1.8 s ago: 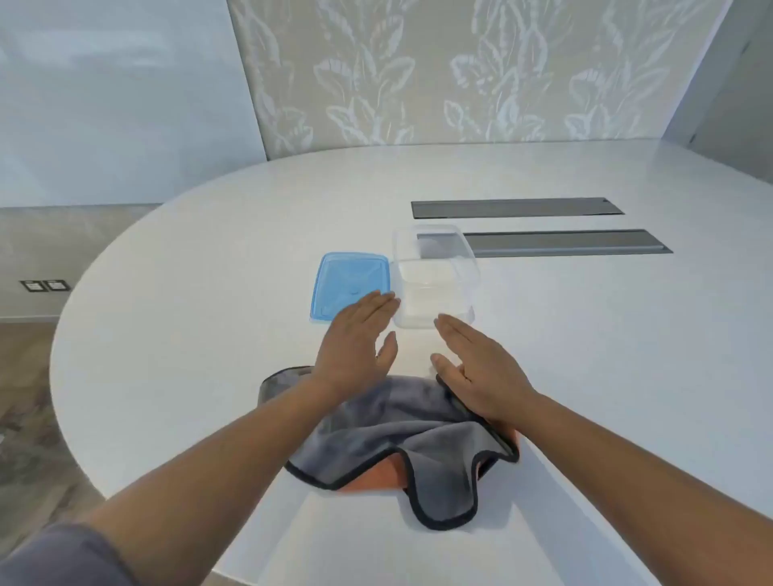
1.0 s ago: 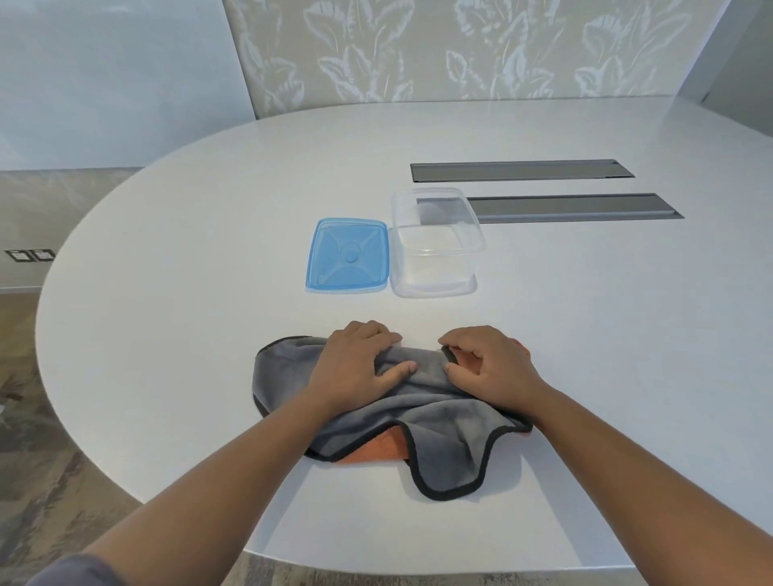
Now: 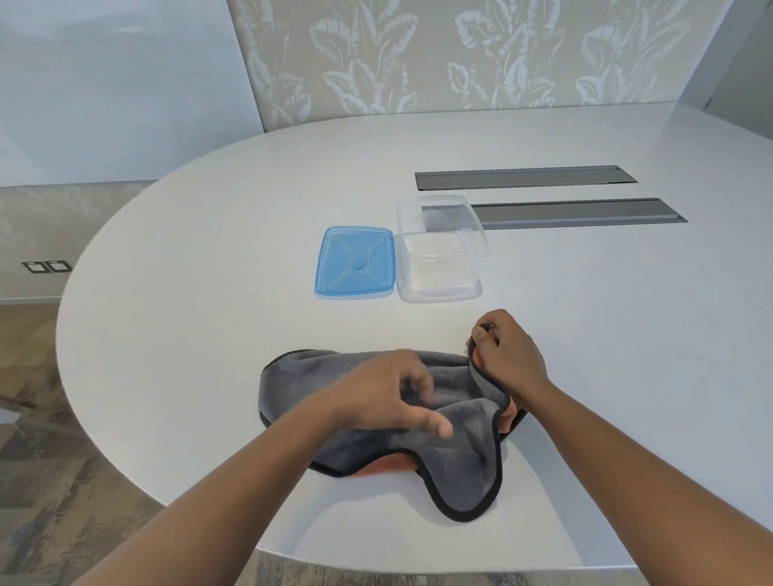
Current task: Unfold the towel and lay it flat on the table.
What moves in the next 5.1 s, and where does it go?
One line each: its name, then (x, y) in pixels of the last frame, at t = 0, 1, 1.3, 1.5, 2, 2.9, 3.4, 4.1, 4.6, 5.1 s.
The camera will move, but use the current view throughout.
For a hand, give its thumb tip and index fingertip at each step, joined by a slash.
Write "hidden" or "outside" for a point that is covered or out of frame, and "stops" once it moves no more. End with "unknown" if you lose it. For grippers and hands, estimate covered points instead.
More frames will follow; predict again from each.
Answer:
gray and orange towel: (401, 433) (406, 420) (407, 408) (407, 405) (414, 403) (448, 418) (449, 416) (435, 421) (417, 425) (416, 426)
left hand: (452, 432)/(430, 402) (410, 423)/(408, 416) (414, 383)/(408, 381) (411, 372)/(404, 369) (390, 388)/(372, 377) (353, 380)/(339, 369) (366, 328)/(357, 311) (383, 472)/(388, 343) (375, 436)/(371, 333) (400, 377)/(368, 332)
right hand: (480, 329)/(477, 333) (481, 341)/(468, 339) (429, 362)/(458, 376) (433, 439)/(424, 400) (464, 376)/(459, 380) (503, 332)/(495, 347) (518, 334)/(514, 349) (525, 330)/(532, 344) (507, 329)/(519, 309) (436, 390)/(453, 341)

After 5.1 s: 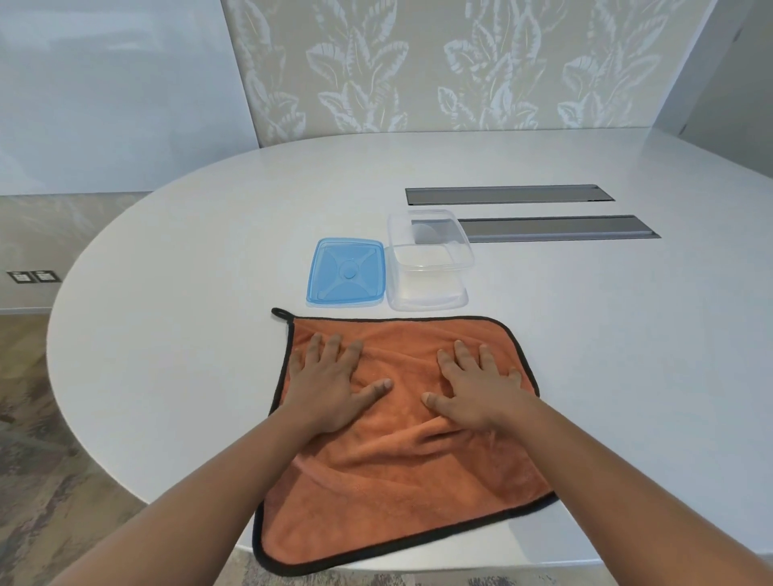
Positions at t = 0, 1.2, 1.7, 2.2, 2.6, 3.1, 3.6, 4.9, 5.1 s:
left hand: (389, 380)/(358, 338) (485, 493)/(493, 439) (490, 518)/(487, 380) (429, 390)/(422, 364) (425, 389)/(410, 355) (425, 389)/(406, 350) (417, 391)/(378, 347) (313, 324)/(315, 323) (309, 325)/(300, 305)
right hand: (423, 393)/(440, 347) (445, 386)/(439, 346) (459, 374)/(446, 341) (488, 353)/(486, 334) (493, 360)/(500, 336) (482, 358)/(497, 331) (453, 375)/(479, 340) (475, 327)/(477, 321) (487, 325)/(492, 309)

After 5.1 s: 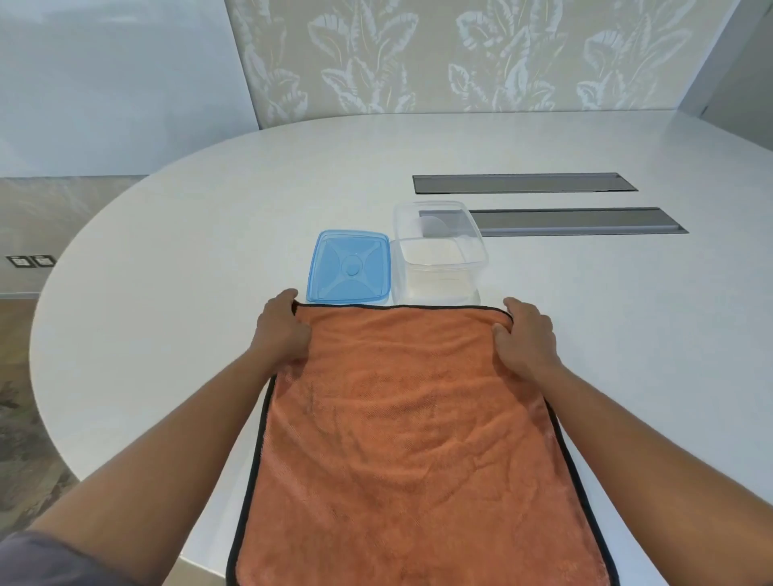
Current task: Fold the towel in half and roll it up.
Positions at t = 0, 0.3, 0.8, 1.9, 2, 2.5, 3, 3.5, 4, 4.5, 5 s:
gray and orange towel: (412, 437) (411, 435) (412, 432) (417, 384) (417, 385) (417, 390) stops
left hand: (308, 327)/(299, 305) (305, 324)/(311, 320) (310, 332)/(310, 325) (294, 351)/(289, 350) (301, 372)/(296, 365) (346, 393)/(342, 387) (323, 409)/(330, 405) (317, 443)/(323, 429) (420, 398)/(410, 368) (433, 422)/(415, 356) (433, 421)/(416, 357)
right hand: (500, 330)/(506, 312) (499, 332)/(491, 328) (510, 334)/(496, 316) (541, 337)/(542, 332) (539, 357)/(544, 349) (513, 396)/(508, 383) (537, 402)/(518, 398) (524, 449)/(520, 436) (456, 396)/(468, 393) (514, 452)/(498, 428) (541, 412)/(551, 394)

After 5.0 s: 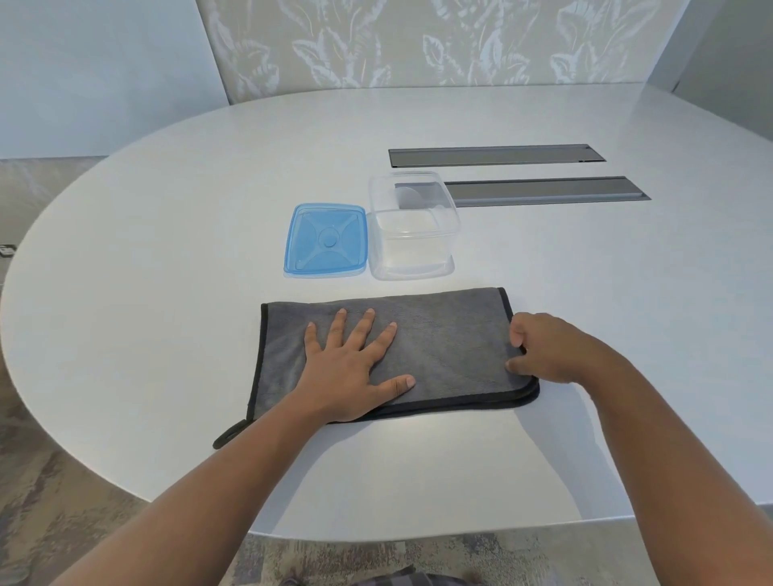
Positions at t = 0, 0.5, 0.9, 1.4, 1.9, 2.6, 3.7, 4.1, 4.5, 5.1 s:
gray and orange towel: (390, 354) (391, 354) (391, 354) (392, 354) (393, 354) (392, 356) (394, 356) (395, 354) (388, 350) (378, 344)
left hand: (409, 375)/(392, 319) (410, 376)/(393, 320) (411, 388)/(393, 321) (414, 387)/(392, 319) (414, 394)/(392, 321) (410, 342)/(401, 306) (362, 322)/(327, 295) (388, 367)/(384, 311) (354, 346)/(347, 293) (290, 305)/(269, 290)
right hand: (509, 364)/(518, 347) (531, 369)/(521, 351) (534, 369)/(518, 354) (437, 337)/(454, 303) (426, 323)/(425, 296) (419, 331)/(421, 301) (441, 316)/(471, 291) (406, 337)/(422, 298) (393, 328)/(417, 293) (378, 302)/(397, 269)

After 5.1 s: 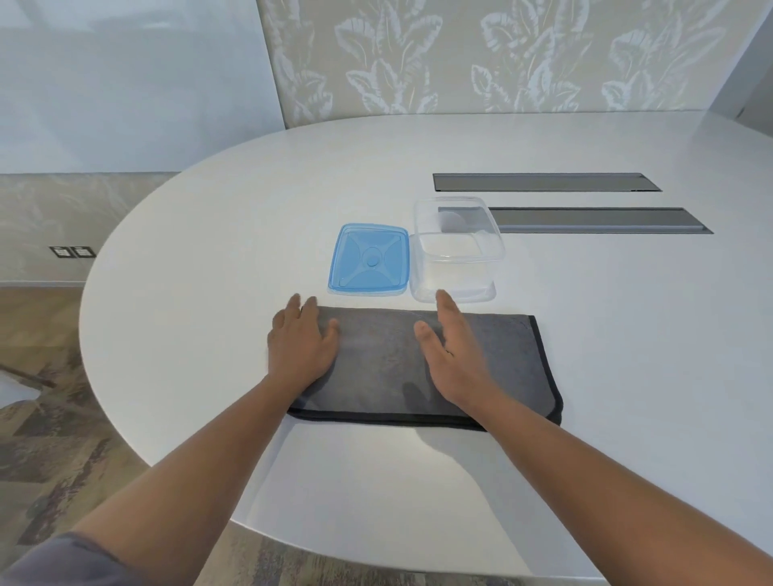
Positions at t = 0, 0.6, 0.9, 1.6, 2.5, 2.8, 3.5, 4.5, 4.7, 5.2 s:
gray and orange towel: (415, 366) (413, 367) (399, 362) (420, 362) (451, 364) (461, 366) (466, 370) (454, 371) (430, 369) (411, 368)
left hand: (333, 321)/(313, 305) (328, 342)/(318, 337) (305, 324)/(299, 313) (395, 301)/(398, 280) (451, 291)/(445, 273) (441, 311)/(431, 288) (474, 367)/(465, 320) (461, 368)/(454, 324) (437, 367)/(432, 322) (422, 391)/(413, 329)
right hand: (420, 324)/(440, 293) (394, 325)/(396, 304) (393, 323)/(394, 314) (387, 373)/(380, 327) (449, 336)/(440, 320) (496, 348)/(483, 332) (517, 344)/(525, 304) (464, 344)/(490, 317) (441, 344)/(469, 316) (421, 346)/(450, 316)

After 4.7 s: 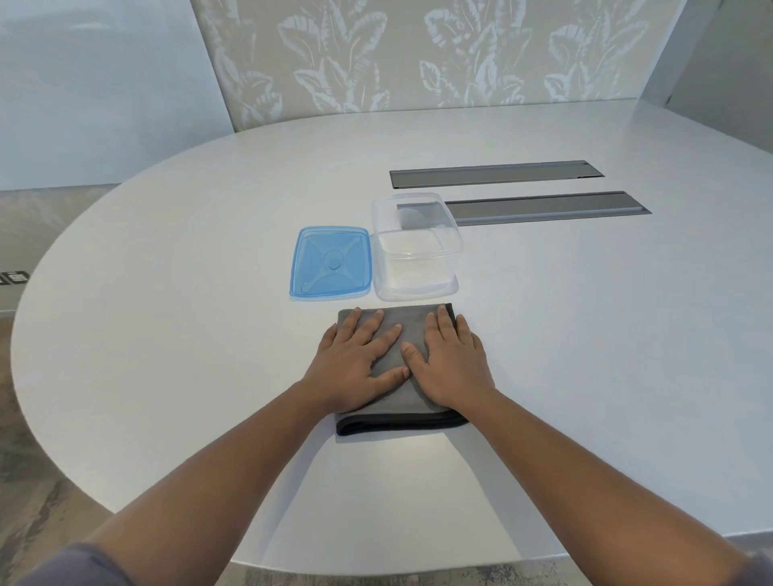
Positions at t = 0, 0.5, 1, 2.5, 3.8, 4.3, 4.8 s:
gray and orange towel: (399, 369) (380, 369) (381, 369) (390, 362) (417, 362) stops
left hand: (405, 366)/(398, 321) (392, 392)/(379, 330) (379, 379)/(378, 333) (366, 376)/(368, 326) (432, 338)/(421, 302) (427, 334)/(415, 303) (431, 339)/(425, 308)
right hand: (407, 343)/(433, 312) (387, 346)/(415, 314) (377, 339)/(396, 300) (360, 316)/(372, 296) (438, 323)/(402, 317) (434, 318)/(402, 306) (453, 322)/(424, 308)

